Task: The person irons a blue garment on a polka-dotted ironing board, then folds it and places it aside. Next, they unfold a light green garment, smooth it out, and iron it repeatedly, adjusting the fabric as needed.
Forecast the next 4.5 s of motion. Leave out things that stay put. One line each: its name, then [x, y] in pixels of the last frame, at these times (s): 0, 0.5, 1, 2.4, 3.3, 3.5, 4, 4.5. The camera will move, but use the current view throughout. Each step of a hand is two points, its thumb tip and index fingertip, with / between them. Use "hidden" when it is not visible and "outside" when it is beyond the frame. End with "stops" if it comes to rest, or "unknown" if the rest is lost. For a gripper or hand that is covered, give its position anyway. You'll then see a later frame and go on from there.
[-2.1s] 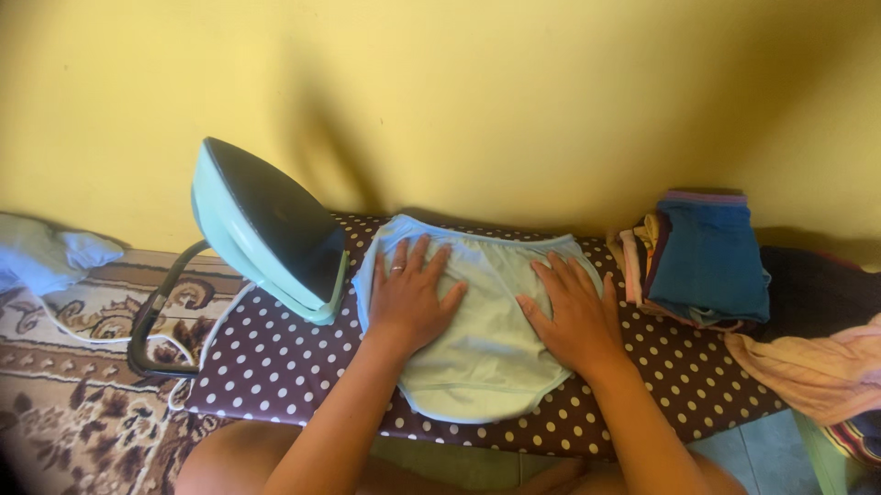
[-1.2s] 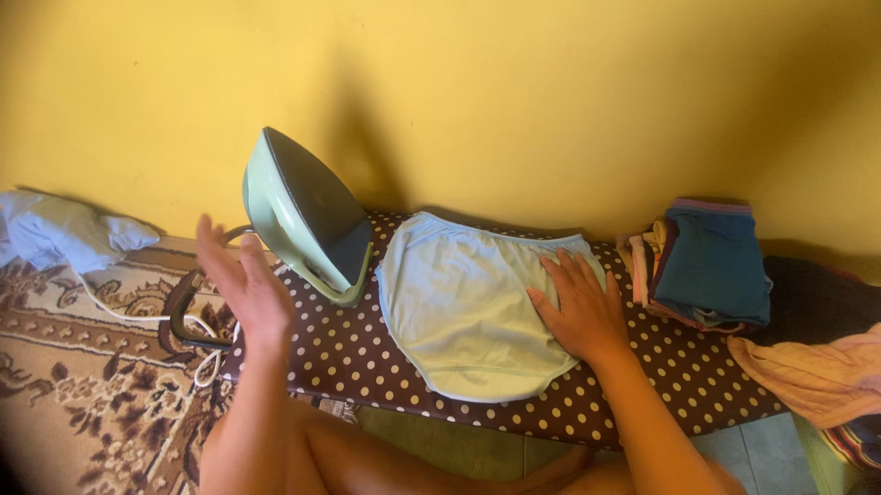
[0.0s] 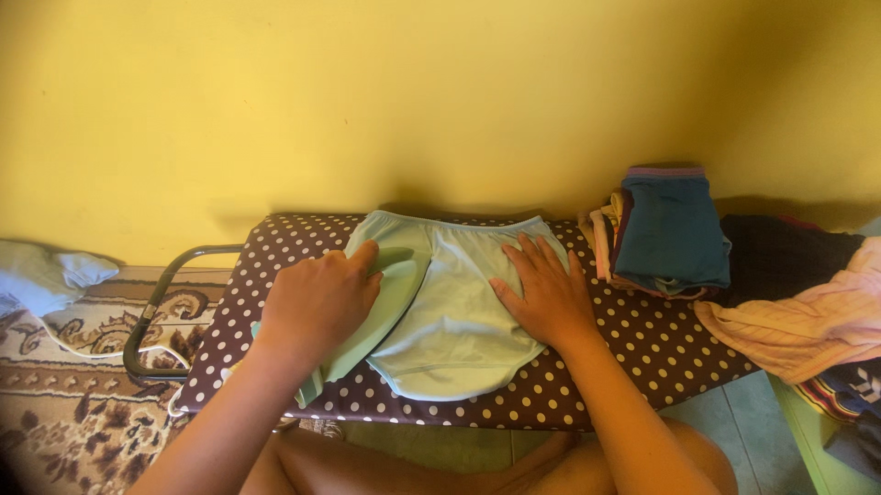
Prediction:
mint green clothes iron: [358, 313] [344, 325] [353, 299] [387, 315] [411, 328] [415, 303] [405, 317] [419, 290]
left hand: [378, 275]/[359, 263] [338, 280]/[334, 271] [353, 246]/[350, 243] [412, 275]/[395, 266] [434, 312]/[441, 283] [439, 258]/[428, 257] [434, 305]/[441, 274] [450, 255]/[437, 242]
right hand: [494, 283]/[509, 244] [494, 283]/[511, 243] [496, 282]/[514, 243] [491, 264]/[491, 233] [523, 281]/[539, 245] [526, 279]/[542, 244] [529, 276]/[546, 245] [529, 289]/[559, 243]

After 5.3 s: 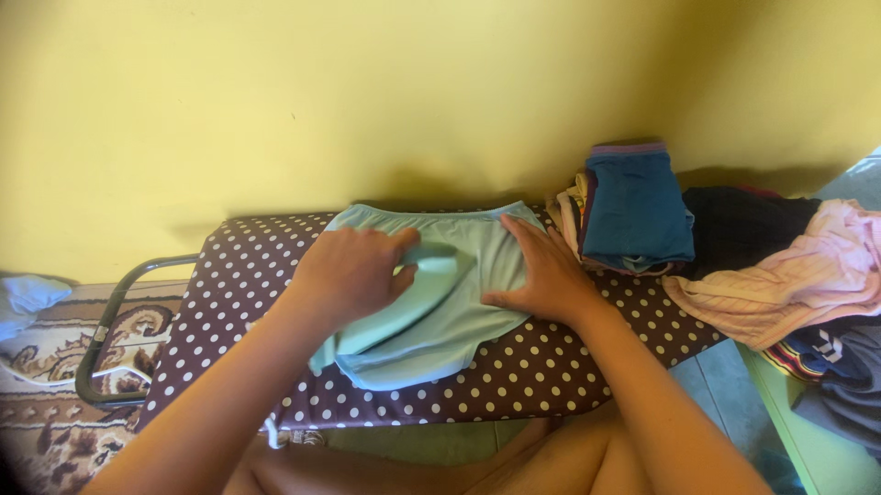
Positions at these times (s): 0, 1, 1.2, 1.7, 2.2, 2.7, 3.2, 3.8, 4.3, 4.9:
mint green clothes iron: [385, 294] [427, 269] [409, 277] [419, 276] [425, 289] [423, 302] [412, 304] [438, 282] [456, 263] [460, 268]
left hand: [409, 271]/[401, 251] [446, 226]/[436, 221] [432, 241]/[422, 226] [438, 235]/[428, 231] [456, 266]/[444, 249] [450, 282]/[444, 264] [437, 266]/[427, 255] [457, 237]/[454, 231] [477, 217]/[474, 215] [489, 229]/[482, 225]
right hand: [485, 301]/[508, 215] [490, 300]/[522, 215] [496, 292]/[529, 215] [518, 287]/[533, 215] [523, 275]/[537, 217] [534, 275]/[536, 217] [532, 276]/[540, 221] [532, 279]/[542, 222] [538, 277]/[549, 217] [544, 270]/[559, 212]

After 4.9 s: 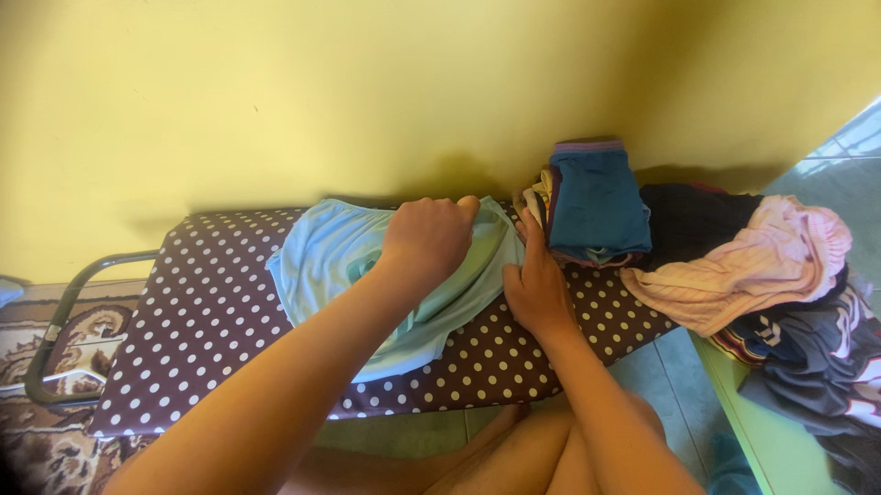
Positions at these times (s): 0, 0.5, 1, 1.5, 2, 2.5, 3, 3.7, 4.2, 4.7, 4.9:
mint green clothes iron: [434, 264] [348, 312] [358, 290] [370, 327] [370, 328] [391, 319] [409, 302] [420, 302] [441, 288] [448, 288] [438, 300]
left hand: [461, 224]/[455, 220] [376, 280]/[363, 261] [383, 267]/[386, 237] [399, 307]/[398, 279] [402, 302]/[394, 278] [424, 302]/[416, 280] [442, 282]/[430, 264] [448, 280]/[440, 261] [474, 264]/[465, 248] [475, 257]/[469, 247] [469, 274]/[461, 260]
right hand: [516, 264]/[530, 208] [505, 268]/[514, 222] [444, 364]/[442, 356] [465, 350]/[468, 317] [474, 346]/[522, 252] [481, 330]/[533, 242] [479, 333]/[531, 243] [477, 331]/[533, 250] stops

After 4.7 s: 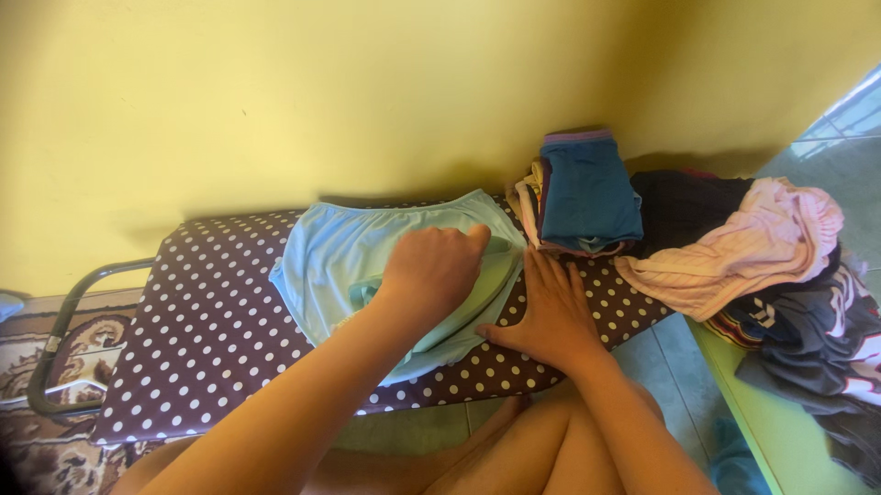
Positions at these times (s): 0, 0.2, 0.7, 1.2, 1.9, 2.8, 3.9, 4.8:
mint green clothes iron: [445, 289] [434, 301] [435, 295] [427, 284] [448, 286] [371, 281] [204, 313] [296, 334]
left hand: [470, 256]/[464, 247] [465, 274]/[456, 260] [464, 265]/[452, 252] [456, 259]/[442, 245] [468, 252]/[470, 246] [387, 239]/[377, 235] [221, 256]/[193, 243] [302, 289]/[292, 284]
right hand: [478, 335]/[535, 247] [479, 336]/[533, 249] [479, 339]/[526, 252] [480, 342]/[527, 249] [481, 340]/[536, 253] [481, 342]/[504, 265] [421, 317]/[431, 261] [414, 326]/[431, 260]

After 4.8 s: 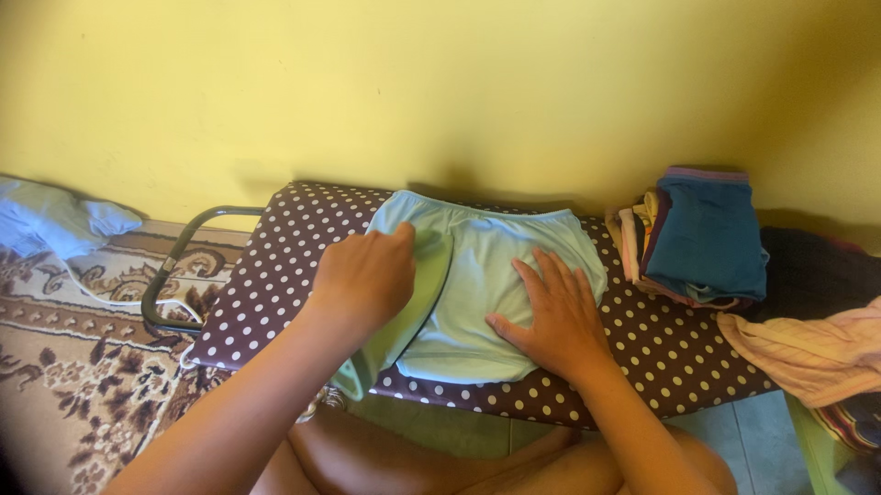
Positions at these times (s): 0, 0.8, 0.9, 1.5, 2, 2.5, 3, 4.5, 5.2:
mint green clothes iron: [387, 302] [402, 276] [412, 264] [436, 263] [423, 301] [441, 284] [422, 271] [396, 280] [372, 302]
left hand: [401, 262]/[391, 256] [417, 234]/[412, 231] [422, 221]/[421, 218] [453, 227]/[449, 221] [449, 273]/[441, 261] [460, 252]/[460, 241] [447, 233]/[430, 214] [400, 232]/[399, 226] [376, 257]/[375, 251]
right hand: [492, 321]/[521, 261] [491, 324]/[521, 262] [493, 324]/[523, 262] [493, 326]/[536, 254] [490, 329]/[536, 257] [490, 329]/[536, 262] [493, 330]/[538, 262] [493, 332]/[536, 261] [486, 311]/[510, 242]

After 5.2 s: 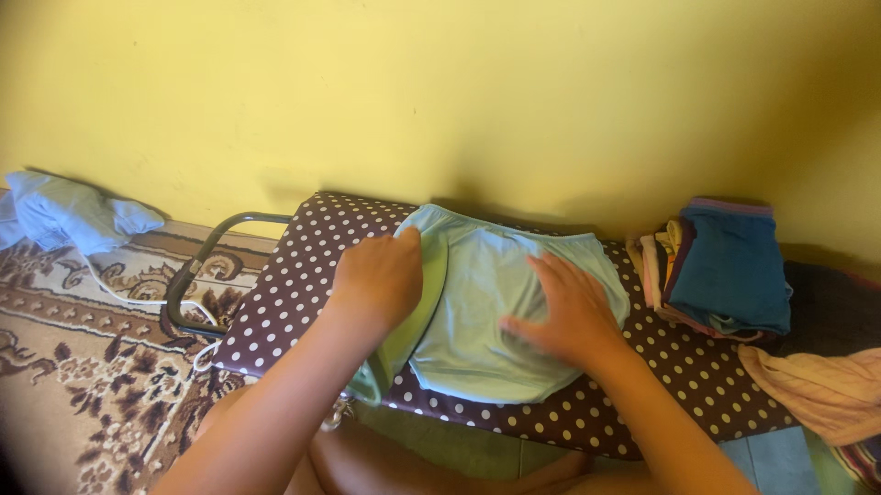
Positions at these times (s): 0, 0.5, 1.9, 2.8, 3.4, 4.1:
mint green clothes iron: [394, 307] [367, 331] [403, 285] [415, 288] [415, 294] [438, 283]
left hand: [400, 262]/[399, 256] [377, 277]/[370, 267] [411, 237]/[409, 235] [438, 257]/[430, 245] [441, 263]/[432, 248] [465, 259]/[457, 243]
right hand: [506, 322]/[532, 254] [437, 203]/[424, 181] [483, 302]/[513, 249] [483, 308]/[523, 239] [501, 288]/[533, 241] [551, 228]/[546, 208]

